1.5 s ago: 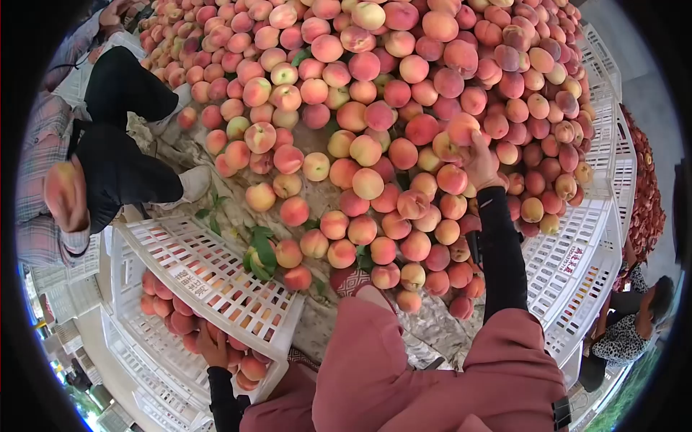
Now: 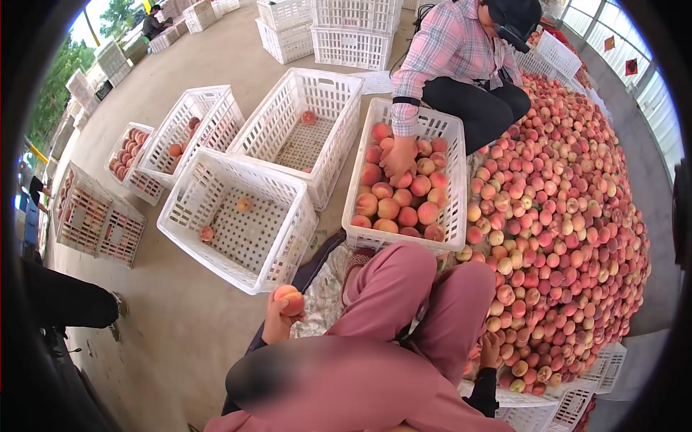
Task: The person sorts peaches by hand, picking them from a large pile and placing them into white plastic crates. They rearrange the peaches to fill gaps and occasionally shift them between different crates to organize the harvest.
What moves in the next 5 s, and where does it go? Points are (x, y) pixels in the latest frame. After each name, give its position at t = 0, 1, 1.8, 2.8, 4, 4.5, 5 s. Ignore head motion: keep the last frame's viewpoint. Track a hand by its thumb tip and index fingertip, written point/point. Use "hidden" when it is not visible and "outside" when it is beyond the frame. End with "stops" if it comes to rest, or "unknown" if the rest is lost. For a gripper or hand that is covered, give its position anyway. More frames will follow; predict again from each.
orange-red peach: (288, 300) (143, 132) hidden hidden hidden hidden hidden
left hand: (286, 298)/(287, 284) (191, 142)/(206, 135) (321, 220)/(326, 213) (408, 180)/(403, 160) (400, 173)/(404, 160) (365, 201)/(372, 191) (420, 188)/(420, 178)
right hand: (487, 337)/(490, 331) (445, 276)/(442, 272) (440, 358)/(439, 355) (397, 266)/(394, 263) (470, 318)/(473, 317) (495, 292)/(508, 287) (504, 230)/(492, 228)

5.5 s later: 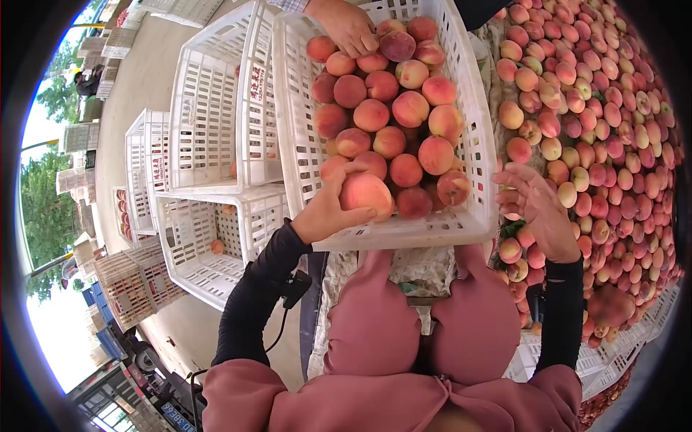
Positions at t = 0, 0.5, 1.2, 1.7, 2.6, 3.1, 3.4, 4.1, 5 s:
pink peach: (365, 197) (339, 213) (321, 212) (329, 217) (356, 213) hidden hidden hidden hidden
left hand: (372, 210)/(365, 165) (340, 216)/(352, 197) (339, 205)/(343, 196) (336, 214)/(345, 197) (356, 229)/(360, 186) (371, 230)/(375, 177) (372, 231)/(384, 188) (370, 222)/(374, 189) (370, 224)/(372, 189)
right hand: (533, 187)/(507, 167) (555, 248)/(545, 237) (511, 291)/(520, 285) (503, 255)/(507, 235) (378, 219)/(400, 199) (376, 226)/(402, 198) (377, 226)/(391, 190) (535, 287)/(533, 284) (547, 212)/(542, 206)

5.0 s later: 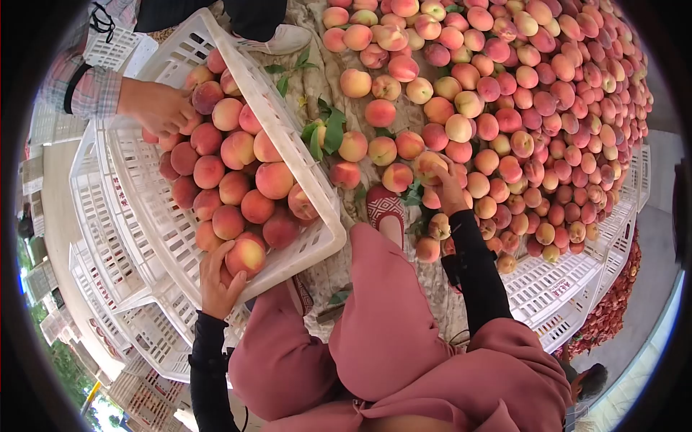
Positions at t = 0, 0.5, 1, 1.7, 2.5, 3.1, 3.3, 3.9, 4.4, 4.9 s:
red and yellow peach: (245, 255) (251, 254) (253, 253) (255, 255) (252, 259) (251, 262) (253, 259) stops
yellow-orange peach: (430, 167) (324, 214) (269, 239) stops
pink-orange peach: hidden hidden hidden hidden hidden (405, 146) (405, 163) (259, 234) (281, 224) (268, 235)
left hand: (242, 275)/(228, 244) (244, 274)/(227, 247) (243, 277)/(228, 250) (261, 289)/(233, 244) (266, 288)/(254, 240) (263, 287)/(253, 239) (262, 287)/(253, 241) (264, 285)/(249, 241) stops
right hand: (436, 162)/(433, 155) (347, 236)/(313, 168) (272, 251)/(267, 213) (262, 255)/(271, 218) (293, 192)/(292, 161) (405, 160)/(402, 131) (427, 160)/(404, 150) (282, 239)/(254, 214) (301, 225)/(284, 201) (289, 231)/(262, 211)

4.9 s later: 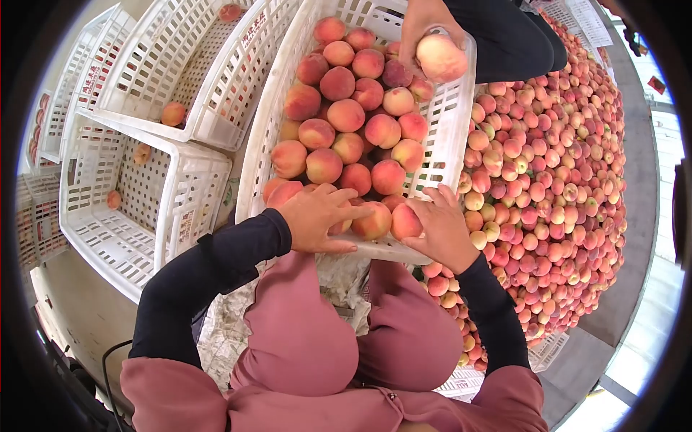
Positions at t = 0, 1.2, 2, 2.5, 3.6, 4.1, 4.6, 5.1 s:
large pale orange peach: hidden hidden (334, 138) (287, 130) (285, 159) stops
dusky pink peach: hidden (371, 153) (363, 149) hidden hidden (326, 163) (334, 161) (337, 167)
left hand: (350, 248)/(373, 206) (340, 251)/(353, 199) (333, 255)/(336, 198) (331, 256)/(335, 199) (318, 247)/(325, 207) (315, 243)/(327, 205) (338, 222)/(351, 155) (337, 210)/(346, 157)
right hand: (408, 228)/(412, 201) (391, 232)/(392, 206) (354, 165)/(368, 127) (276, 143)/(286, 103) (347, 143)/(350, 113) (318, 177)/(326, 140) (343, 184)/(349, 134) (385, 229)/(381, 202)

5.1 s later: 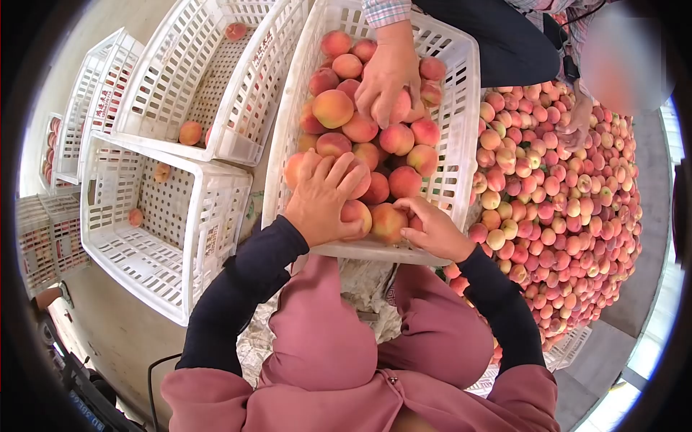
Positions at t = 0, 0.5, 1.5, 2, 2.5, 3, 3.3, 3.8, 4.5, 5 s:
pink-red peach: hidden (406, 157) (385, 187) (384, 188) (383, 190) (377, 192) (378, 191) (375, 190) (376, 194) (347, 180)
cream and pink peach: (409, 108) (409, 108) (409, 108) (409, 108) (390, 114) (417, 190) (418, 191) (412, 193) (410, 200) (382, 191)
orange peach: (333, 108) (333, 108) (333, 108) (333, 108) (333, 108) (333, 108) (333, 108) (333, 108) (333, 108) (322, 121)
left hand: (357, 218)/(363, 167) (362, 212)/(362, 166) (374, 221)/(369, 166) unknown
right hand: (404, 234)/(399, 208) (383, 239)/(376, 209) (376, 190)/(396, 171) (370, 207)/(388, 172) (388, 125)/(385, 97) (419, 214)/(424, 176) (424, 213)/(421, 178) (413, 206)/(414, 171) (400, 177)/(405, 147) (325, 139)/(322, 99)

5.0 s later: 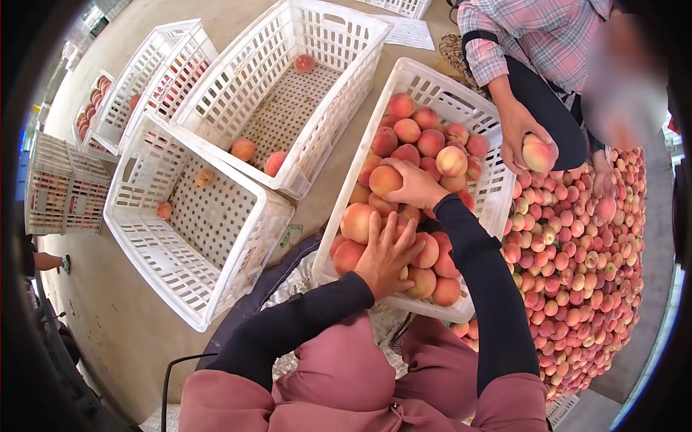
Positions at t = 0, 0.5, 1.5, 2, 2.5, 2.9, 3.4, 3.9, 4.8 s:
orange peach: (385, 180) (365, 191) (369, 191) (370, 191) (370, 190) stops
dark red peach: hidden hidden (404, 189) (406, 195) (403, 195) (402, 197) (412, 208) (414, 215) hidden
pale pink peach: hidden hidden (450, 182) (450, 182) (450, 182) (450, 182) (450, 182) (449, 180) (434, 218)
left hand: (411, 282)/(423, 239) (397, 259)/(402, 224) (396, 240)/(388, 210) (395, 241)/(385, 215) (395, 240)/(385, 212) (394, 240)/(386, 211) (432, 221)/(432, 182) (418, 232)/(423, 194) (430, 249)/(452, 207)
right hand: (383, 195)/(385, 158) (365, 189)/(367, 169) (402, 176)/(404, 183) (412, 177)/(411, 180) (414, 182)/(408, 181) (415, 177)/(414, 217) (402, 202)/(404, 205) (441, 191)/(452, 164) (425, 229)/(428, 220)

